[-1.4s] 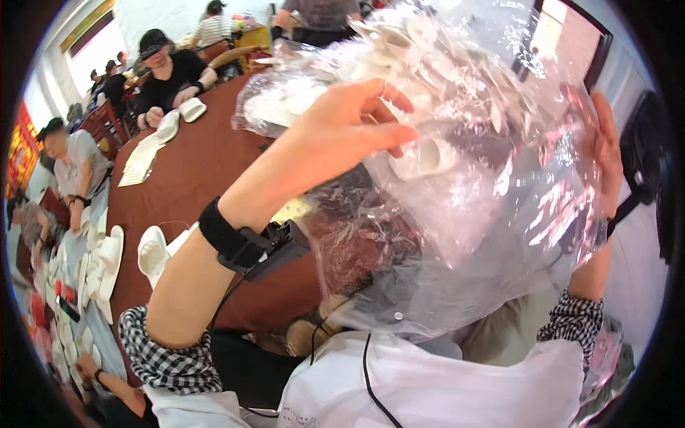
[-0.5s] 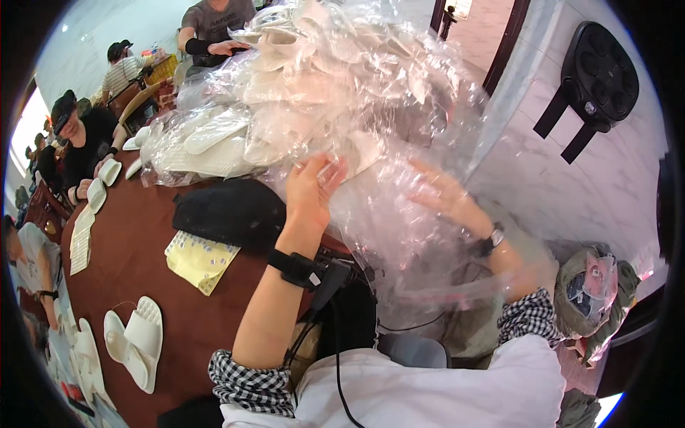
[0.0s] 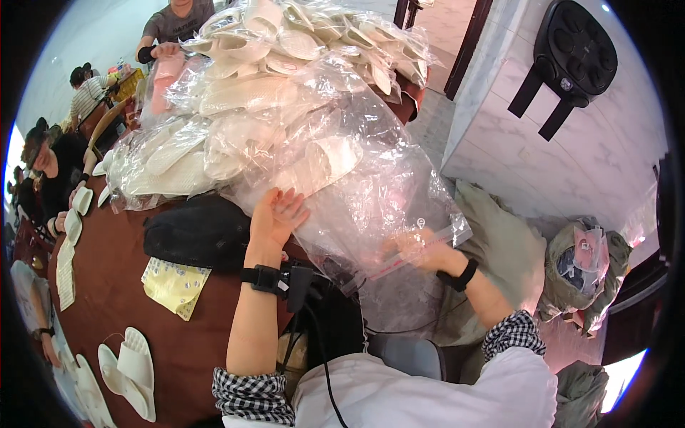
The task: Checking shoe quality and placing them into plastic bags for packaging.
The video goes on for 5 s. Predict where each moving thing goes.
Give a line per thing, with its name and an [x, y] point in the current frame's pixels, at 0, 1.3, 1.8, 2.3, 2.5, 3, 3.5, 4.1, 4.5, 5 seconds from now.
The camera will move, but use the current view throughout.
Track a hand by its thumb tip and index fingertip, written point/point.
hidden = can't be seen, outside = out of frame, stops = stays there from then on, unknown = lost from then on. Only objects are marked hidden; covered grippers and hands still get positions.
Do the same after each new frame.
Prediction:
clear plastic bag: [369, 193] [358, 200] [360, 197] [354, 193] [355, 197] [393, 223] [344, 218] stops
single white slipper: [319, 166] [319, 166] [319, 166] [335, 155] [379, 101] [337, 175] [325, 172] [305, 177] [331, 161] [231, 239]
left hand: [278, 189]/[280, 194] [272, 195]/[276, 197] [278, 195]/[287, 196] [288, 200]/[295, 201] [284, 203]/[293, 200] [284, 193]/[299, 184] [292, 203]/[308, 199] [326, 226]/[325, 221] [228, 325]/[226, 297] [135, 396]/[118, 385]
right hand: [400, 255]/[390, 248] [407, 194]/[403, 179] [418, 138]/[413, 131] [356, 119]/[361, 112] [400, 89]/[405, 88] [348, 119]/[337, 102] [325, 154]/[317, 137] [308, 159]/[301, 136] [339, 149]/[335, 131] [241, 238]/[213, 216]

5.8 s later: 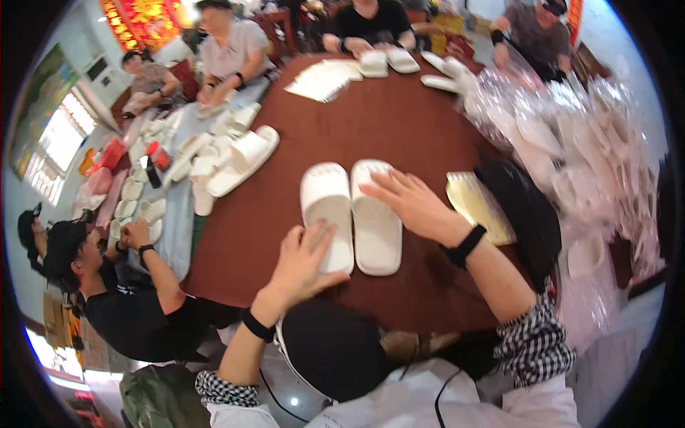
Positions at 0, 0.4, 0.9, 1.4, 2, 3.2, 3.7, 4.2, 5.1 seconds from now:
white slide slipper: [327, 217] [337, 223] [343, 230] [339, 229] [340, 224] [339, 233] [342, 233] [343, 228] [343, 228]
white slide slipper: [377, 217] [387, 213] [393, 219] stops
left hand: [342, 277]/[333, 229] [344, 284]/[341, 237] [334, 270]/[345, 248] [331, 268]/[340, 256] [325, 268]/[333, 250] [323, 267]/[328, 247] [322, 266]/[331, 249] [369, 253]/[393, 223] [447, 254]/[465, 229]
right hand: [397, 203]/[368, 186] [372, 271]/[366, 239] [365, 256]/[359, 248] [346, 250]/[345, 244] [343, 246]/[342, 236] [434, 219]/[437, 215] [460, 217]/[464, 214] [474, 211]/[471, 210] [486, 199]/[484, 191]

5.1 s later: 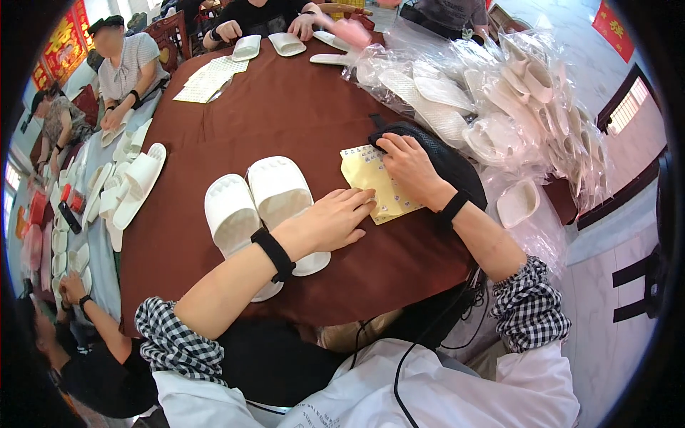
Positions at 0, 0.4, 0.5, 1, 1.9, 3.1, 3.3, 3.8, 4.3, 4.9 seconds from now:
right hand: [392, 166]/[389, 158] [391, 167]/[390, 159] [391, 165]/[391, 158] [390, 168]/[388, 161] [372, 179]/[372, 178] [373, 178]/[374, 175] [373, 180]/[376, 177] [377, 183]/[380, 177] stops

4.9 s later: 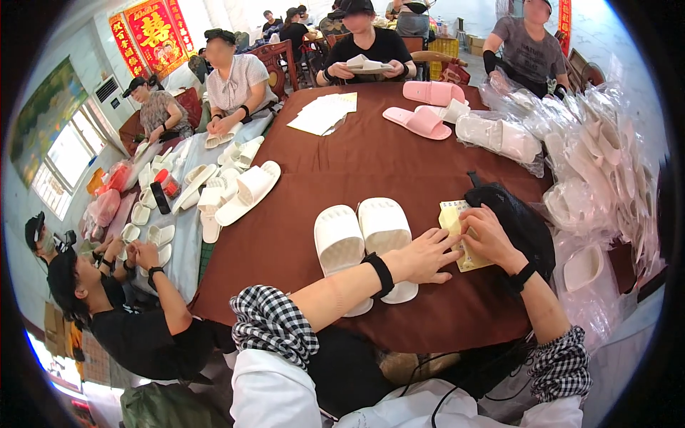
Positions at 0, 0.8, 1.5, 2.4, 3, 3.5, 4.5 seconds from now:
left hand: [448, 277]/[462, 251] [447, 278]/[461, 251] [449, 279]/[463, 253] [443, 281]/[457, 261] [447, 275]/[456, 256] [365, 274]/[379, 262] [376, 286]/[391, 264]
right hand: [466, 236]/[468, 233] [466, 236]/[466, 235] [477, 249]/[478, 248] [472, 257]/[474, 254] [474, 250]/[478, 248] [404, 262]/[408, 258] [397, 258]/[401, 254]

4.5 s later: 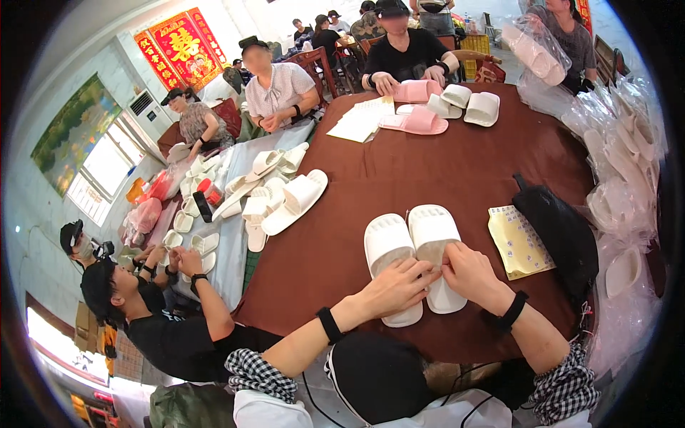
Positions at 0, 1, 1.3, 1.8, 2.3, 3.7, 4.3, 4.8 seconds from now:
right hand: [446, 266]/[450, 262] [444, 266]/[449, 260] [444, 266]/[449, 260] [453, 278]/[449, 269] [456, 289]/[448, 268] [455, 286]/[453, 275] [459, 292]/[451, 272] [460, 292]/[452, 269]

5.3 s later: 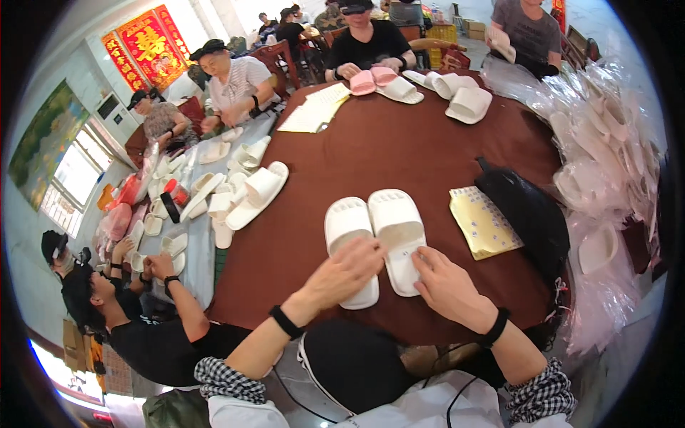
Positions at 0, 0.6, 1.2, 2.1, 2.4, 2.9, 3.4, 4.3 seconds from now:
white slide slipper: [351, 248] [323, 250] [296, 236] [288, 215] [261, 196] [237, 203] stops
white slide slipper: [399, 241] [368, 245] [337, 237] [321, 228] [278, 208] [256, 202] stops
tied pair of white slippers: hidden hidden hidden hidden hidden hidden [488, 32] [440, 131]
left hand: [365, 275]/[378, 260] [355, 313]/[361, 274] [345, 295]/[335, 255] [306, 275]/[300, 250] [268, 240]/[262, 225] [304, 223]/[290, 201] [369, 223]/[360, 214] [364, 229]/[357, 221]
right hand: [418, 284]/[418, 257] [376, 302]/[379, 267] [350, 306]/[344, 270] [390, 272]/[390, 239] [386, 275]/[386, 243] [391, 271]/[391, 238] [403, 269]/[405, 246] [438, 126]/[440, 126]

